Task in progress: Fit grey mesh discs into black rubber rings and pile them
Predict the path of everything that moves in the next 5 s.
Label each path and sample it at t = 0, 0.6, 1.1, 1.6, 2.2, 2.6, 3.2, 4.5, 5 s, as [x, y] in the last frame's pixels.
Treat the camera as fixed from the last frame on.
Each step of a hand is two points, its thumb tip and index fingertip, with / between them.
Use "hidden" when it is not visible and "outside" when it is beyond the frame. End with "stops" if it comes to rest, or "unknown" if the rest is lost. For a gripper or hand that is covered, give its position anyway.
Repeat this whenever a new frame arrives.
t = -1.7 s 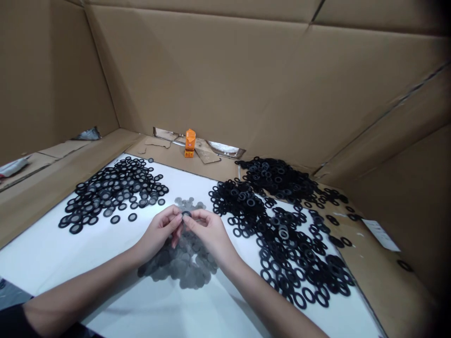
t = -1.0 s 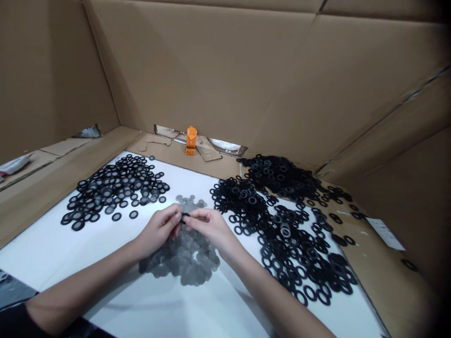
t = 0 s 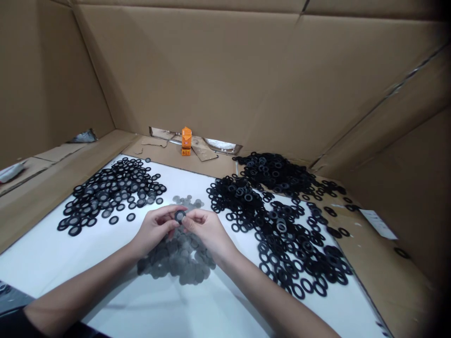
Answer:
left hand: [179, 220]/[185, 210] [159, 199]/[168, 193] [167, 204]/[171, 196] [173, 216]/[171, 213] [175, 209]/[175, 210] [175, 209]/[177, 210] [175, 208]/[177, 210] [177, 208]/[178, 211] [185, 216]/[180, 227]
right hand: [180, 216]/[183, 227] [219, 200]/[218, 192] [231, 195]/[226, 190] [233, 195]/[232, 191] [235, 192]/[233, 190] [239, 191]/[238, 192] [237, 196]/[238, 197] [236, 191]/[233, 188] [189, 221]/[192, 219]

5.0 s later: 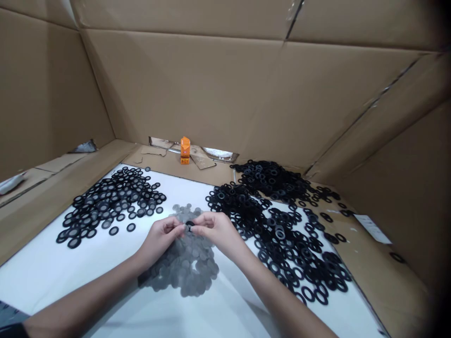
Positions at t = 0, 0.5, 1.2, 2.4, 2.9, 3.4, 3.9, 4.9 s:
black rubber ring: [189, 224] [185, 226] [183, 228] [181, 231] [212, 204] [201, 212] [191, 222] [192, 226]
grey mesh disc: [187, 229] [185, 228] [183, 229] hidden [212, 205] [201, 212] hidden hidden
left hand: [185, 225]/[180, 236] [184, 224]/[180, 236] [182, 225]/[176, 241] [181, 224]/[178, 241] [209, 212]/[212, 215] [197, 215]/[200, 215] [191, 220]/[186, 231] [192, 223]/[188, 235]
right hand: [190, 230]/[192, 228] [186, 226]/[186, 225] [182, 225]/[183, 231] [181, 234]/[183, 229] [213, 207]/[213, 206] [201, 208]/[204, 212] [191, 218]/[194, 225] [189, 230]/[194, 231]

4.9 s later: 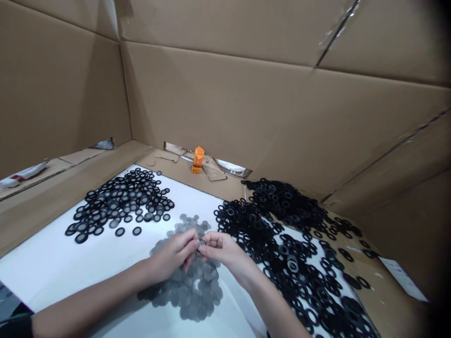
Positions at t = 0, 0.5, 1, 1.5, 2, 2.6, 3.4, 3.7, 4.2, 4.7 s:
left hand: [201, 239]/[195, 252] [197, 237]/[191, 248] [195, 234]/[187, 245] [199, 242]/[194, 250] [192, 235]/[186, 246] [192, 239]/[185, 248] [190, 247]/[186, 258] [192, 251]/[184, 261] [193, 241]/[189, 243] [191, 240]/[183, 251]
right hand: [198, 247]/[202, 249] [200, 239]/[202, 243] [196, 243]/[201, 248] [196, 252]/[205, 256] [197, 239]/[194, 242] [196, 239]/[194, 248] [196, 245]/[196, 248] [199, 248]/[195, 249] [201, 242]/[198, 242] [191, 246]/[195, 245]

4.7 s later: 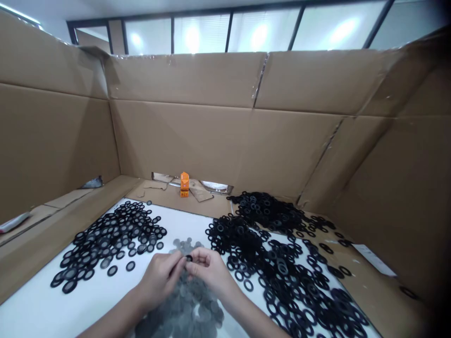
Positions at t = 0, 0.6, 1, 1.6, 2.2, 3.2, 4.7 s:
black rubber ring: [188, 258] [188, 259] [187, 263] [185, 261] [179, 255] [180, 260] [184, 261]
grey mesh disc: hidden [188, 260] [187, 264] [183, 260] [179, 256] hidden [184, 261]
left hand: [183, 259]/[176, 273] [189, 258]/[178, 275] [185, 255]/[172, 273] [182, 258]/[171, 272] [177, 255]/[170, 271] [179, 255]/[168, 276] [183, 267]/[185, 255]
right hand: [182, 263]/[187, 263] [184, 259]/[189, 272] [186, 259]/[189, 275] [182, 262]/[189, 275] [181, 252]/[180, 259] [178, 263]/[181, 269] [189, 254]/[187, 267]

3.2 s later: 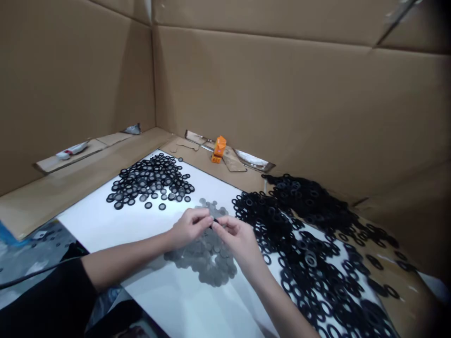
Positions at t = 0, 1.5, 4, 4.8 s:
left hand: [214, 217]/[200, 230] [214, 228]/[217, 218] [206, 215]/[208, 210] [211, 212]/[211, 213]
right hand: [213, 223]/[212, 228] [225, 220]/[219, 229] [310, 233]/[290, 209] [244, 214]/[244, 215]

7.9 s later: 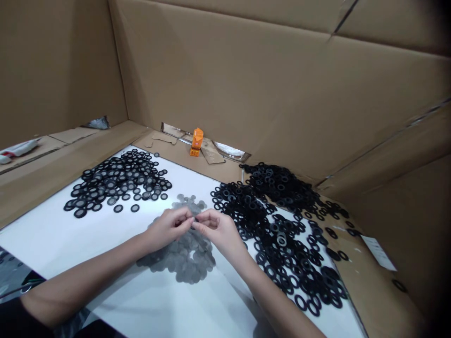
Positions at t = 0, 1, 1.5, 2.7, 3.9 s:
black rubber ring: [195, 222] [195, 220] [196, 231] [190, 228] [193, 220]
grey mesh disc: [195, 219] [194, 220] hidden [189, 229] [192, 221]
left hand: [194, 219]/[188, 226] [194, 216]/[186, 226] [196, 226]/[186, 237] [189, 222]/[176, 233] [191, 219]/[186, 231]
right hand: [192, 224]/[194, 220] [192, 224]/[195, 218] [191, 239]/[197, 236] [188, 232]/[190, 232] [195, 219]/[192, 226]

